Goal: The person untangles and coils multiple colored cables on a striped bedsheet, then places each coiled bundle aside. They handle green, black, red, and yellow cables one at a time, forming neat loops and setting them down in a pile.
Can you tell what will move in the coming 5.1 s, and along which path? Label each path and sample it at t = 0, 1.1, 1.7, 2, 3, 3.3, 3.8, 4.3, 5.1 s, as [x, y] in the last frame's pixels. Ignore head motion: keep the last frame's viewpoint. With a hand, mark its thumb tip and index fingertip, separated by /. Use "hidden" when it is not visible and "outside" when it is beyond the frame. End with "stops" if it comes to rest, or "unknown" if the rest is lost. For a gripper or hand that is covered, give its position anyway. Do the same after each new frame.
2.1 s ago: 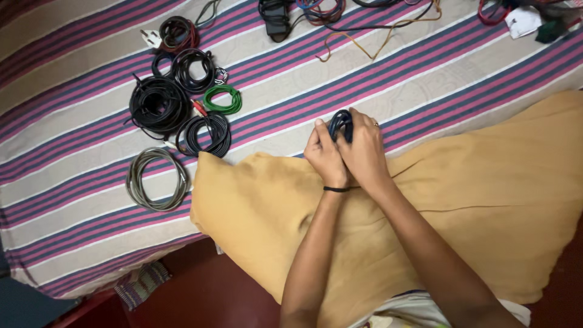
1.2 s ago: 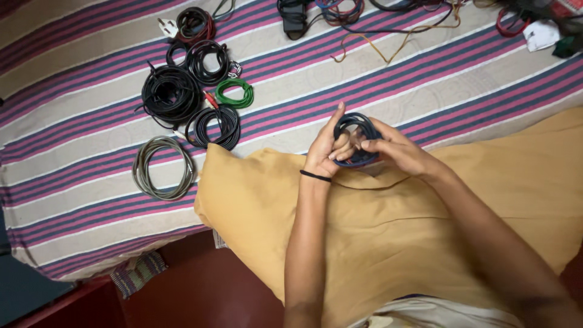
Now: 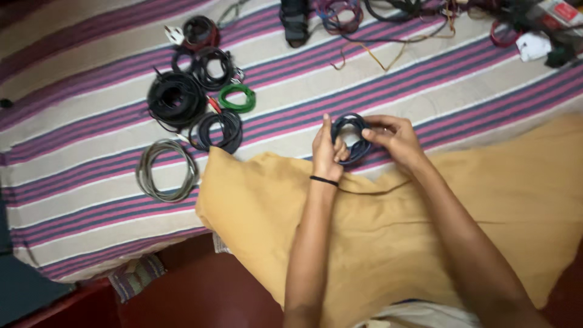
dark blue coiled cable: [350, 138] [337, 140] [337, 127] [322, 113] [171, 11] stops
black power adapter: [294, 22] [294, 22] [294, 22] [294, 22] [294, 22] [295, 20] outside outside outside
dark green wire: [231, 12] [231, 12] [231, 12] [231, 12] [231, 12] [231, 12] [231, 12] [231, 12] [336, 115]
left hand: [323, 115]/[336, 128] [299, 118]/[325, 132] [292, 119]/[316, 123] [277, 109]/[286, 105] [202, 96]/[220, 90] [215, 99]/[228, 96] [228, 96]/[238, 94] [226, 84]/[238, 84] [266, 87]/[274, 88]
right hand: [365, 133]/[363, 120] [328, 142]/[317, 126] [356, 120]/[344, 118] [336, 104]/[328, 102] [212, 2]/outside [294, 46]/[279, 13] outside [179, 9]/outside [351, 141]/[350, 128]

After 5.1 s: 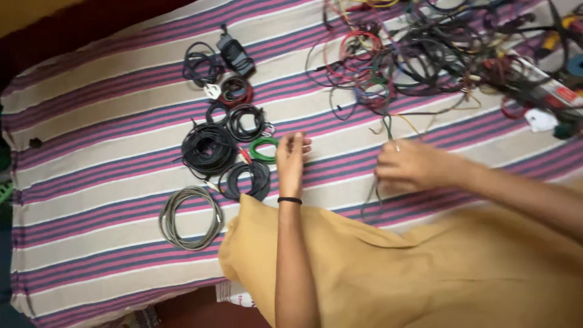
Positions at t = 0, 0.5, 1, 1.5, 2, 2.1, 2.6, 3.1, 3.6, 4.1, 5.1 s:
dark green wire: [382, 169] [451, 227] [395, 185] [379, 188] [385, 196] [391, 199] [422, 206] [390, 250] [384, 241] [324, 243] [551, 160]
red and blue wire bundle: [373, 89] [373, 89] [372, 92] [423, 62] [453, 91] [426, 95] [416, 103] [400, 121] [424, 112] [460, 101] [460, 101]
tangle of black cables: [433, 59] [433, 59] [433, 59] [433, 59] [433, 59] [433, 59] [433, 59] [433, 59] [446, 99] [469, 104] [456, 86]
left hand: [299, 134]/[305, 135] [403, 161]/[413, 157] [384, 158]/[384, 147] [363, 138]/[370, 131] [358, 141]/[366, 136] [358, 144]/[369, 141] [366, 160]/[379, 163] [386, 164]/[392, 159] [339, 143]/[353, 139] [260, 149]/[257, 129] [373, 151]/[377, 143]
right hand: [384, 190]/[383, 178] [398, 284]/[396, 270] [374, 95]/[378, 68] [438, 20]/[447, 10] [479, 97]/[486, 80] [463, 121]/[465, 102] [421, 108]/[414, 96] [382, 230]/[368, 218] [451, 124]/[447, 108] [497, 139]/[495, 91] [514, 160]/[512, 150]

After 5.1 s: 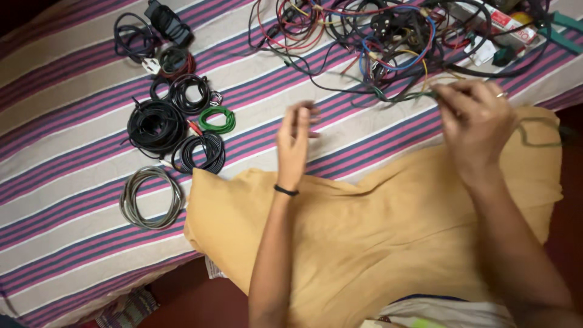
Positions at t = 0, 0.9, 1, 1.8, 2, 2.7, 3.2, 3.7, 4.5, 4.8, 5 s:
dark green wire: [428, 93] [363, 125] [363, 123] [374, 108] [373, 118] [364, 123] [354, 138] [336, 143] [293, 119] [324, 126] [343, 126]
left hand: [303, 112]/[310, 103] [349, 127]/[349, 115] [348, 127]/[350, 115] [357, 124]/[360, 113] [360, 128]/[367, 128] [352, 130]/[355, 120] [331, 151]/[335, 138] [319, 138]/[318, 133] [284, 111]/[288, 113] [314, 118]/[310, 118] [327, 119]/[324, 123]
right hand: [441, 98]/[437, 88] [407, 130]/[405, 156] [418, 135]/[393, 153] [420, 74]/[408, 57] [405, 67]/[389, 55] [399, 75]/[393, 74] [238, 110]/[234, 103] [246, 102]/[240, 83] [325, 98]/[307, 127] [356, 150]/[328, 158] [359, 162]/[353, 155]

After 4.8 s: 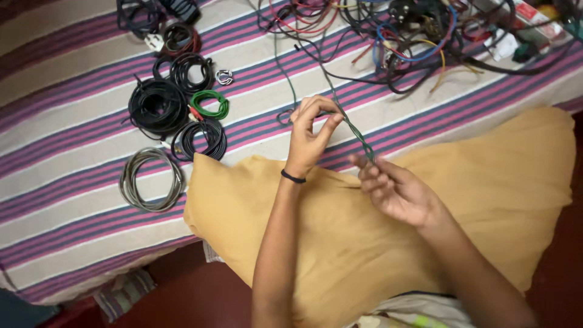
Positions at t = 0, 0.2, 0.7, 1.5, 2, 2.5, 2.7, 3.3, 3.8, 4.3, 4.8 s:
dark green wire: [349, 123] [368, 124] [382, 127] [416, 127] [357, 97] [381, 127] [370, 124] [379, 109] [398, 98] [409, 114] [398, 124]
left hand: [340, 115]/[336, 114] [352, 117]/[348, 120] [362, 121]/[360, 129] [404, 139]/[397, 135] [319, 83]/[305, 69] [360, 126]/[371, 104] [343, 115]/[353, 88] [357, 121]/[360, 111] [367, 125]/[374, 106] [378, 133]/[384, 120] [383, 142]/[391, 134]
right hand: [381, 150]/[350, 157] [381, 162]/[373, 154] [443, 129]/[423, 115] [518, 72]/[514, 58] [475, 138]/[475, 127] [404, 123]/[389, 126] [409, 133]/[388, 141] [411, 128]/[399, 130] [430, 100]/[416, 74] [440, 89]/[445, 69] [410, 124]/[403, 106]

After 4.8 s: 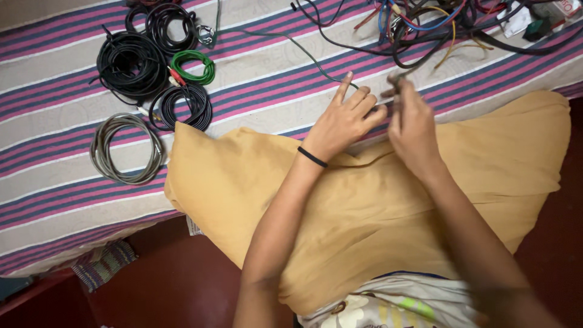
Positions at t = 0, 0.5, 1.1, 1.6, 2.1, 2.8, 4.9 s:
dark green wire: [387, 98] [380, 124] [376, 126] [427, 85] [447, 103] [385, 113] [507, 129]
left hand: [370, 117]/[379, 109] [377, 121]/[364, 104] [374, 113]/[361, 109] [370, 105]/[381, 90] [383, 125]/[382, 115] [360, 116]/[369, 109] [310, 82]/[317, 63]
right hand: [400, 99]/[394, 79] [393, 122]/[369, 123] [389, 126]/[372, 134] [466, 103]/[474, 93] [488, 86]/[478, 66] [386, 121]/[384, 104] [543, 123]/[544, 143]

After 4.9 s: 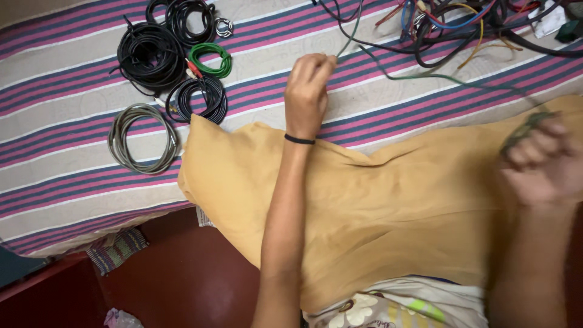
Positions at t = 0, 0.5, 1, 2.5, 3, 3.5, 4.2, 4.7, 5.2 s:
dark green wire: [527, 129] outside [447, 164] [481, 101] [450, 84] [402, 93] [390, 131] [403, 97] [315, 69]
left hand: [325, 79]/[333, 61] [343, 76]/[350, 64] [394, 129]/[408, 101] [402, 119]/[424, 98] [394, 126]/[398, 108] [381, 113]/[379, 108] [387, 97]/[384, 95] [395, 101]/[396, 94] [305, 72]/[318, 73]

